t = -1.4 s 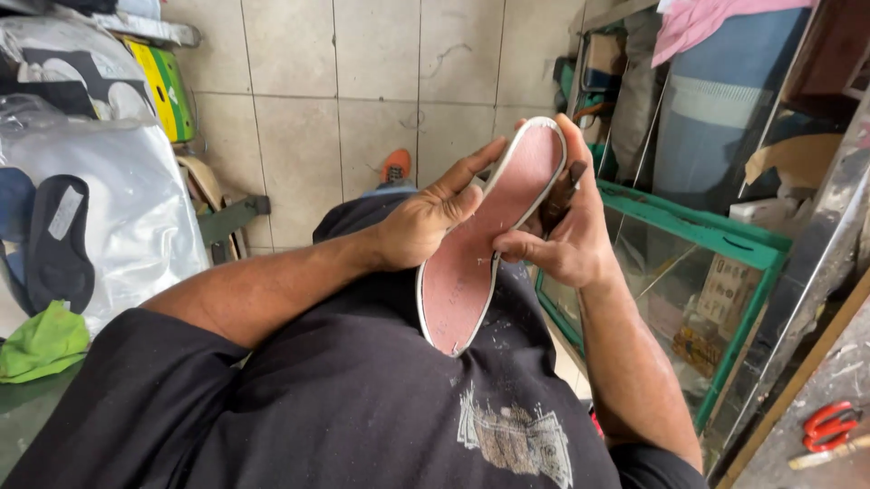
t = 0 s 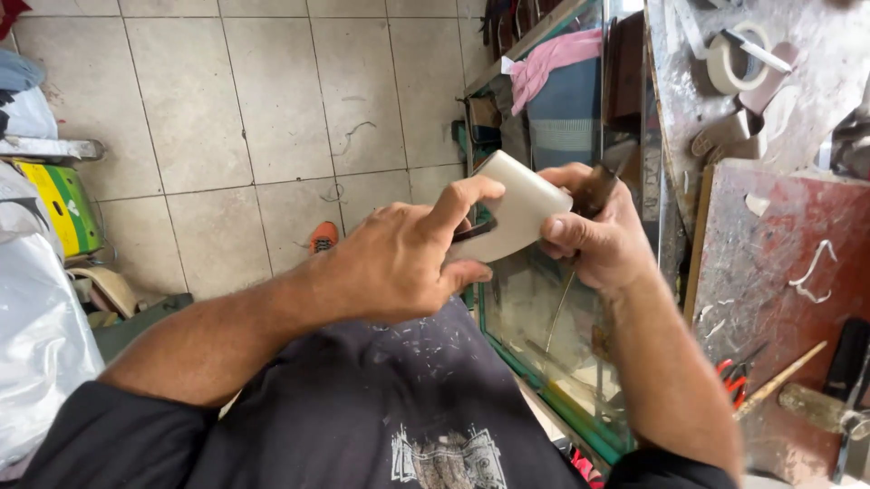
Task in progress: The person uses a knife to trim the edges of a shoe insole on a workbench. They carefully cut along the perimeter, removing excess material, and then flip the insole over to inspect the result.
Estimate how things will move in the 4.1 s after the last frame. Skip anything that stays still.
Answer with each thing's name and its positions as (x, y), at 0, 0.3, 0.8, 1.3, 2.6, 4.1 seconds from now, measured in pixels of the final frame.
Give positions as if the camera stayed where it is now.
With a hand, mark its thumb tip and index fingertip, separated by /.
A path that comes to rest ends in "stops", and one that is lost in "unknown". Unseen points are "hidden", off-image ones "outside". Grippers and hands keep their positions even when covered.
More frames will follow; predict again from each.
cream block-heel shoe sole with pink insole: (500, 220) (497, 228) (517, 229) (529, 260) (737, 309) (787, 319)
wooden-handled knife: (597, 189) (631, 214) (594, 246) (630, 301) (861, 350) (818, 378)
left hand: (486, 278)/(493, 193) (441, 299)/(453, 176) (472, 288)/(481, 217) (481, 304)/(493, 251) (671, 330)/(716, 291) (808, 306)/(810, 302)
right hand: (547, 227)/(532, 188) (588, 238)/(576, 196) (545, 232)/(613, 202) (599, 284)/(616, 261) (785, 323)/(811, 307) (789, 342)/(783, 345)

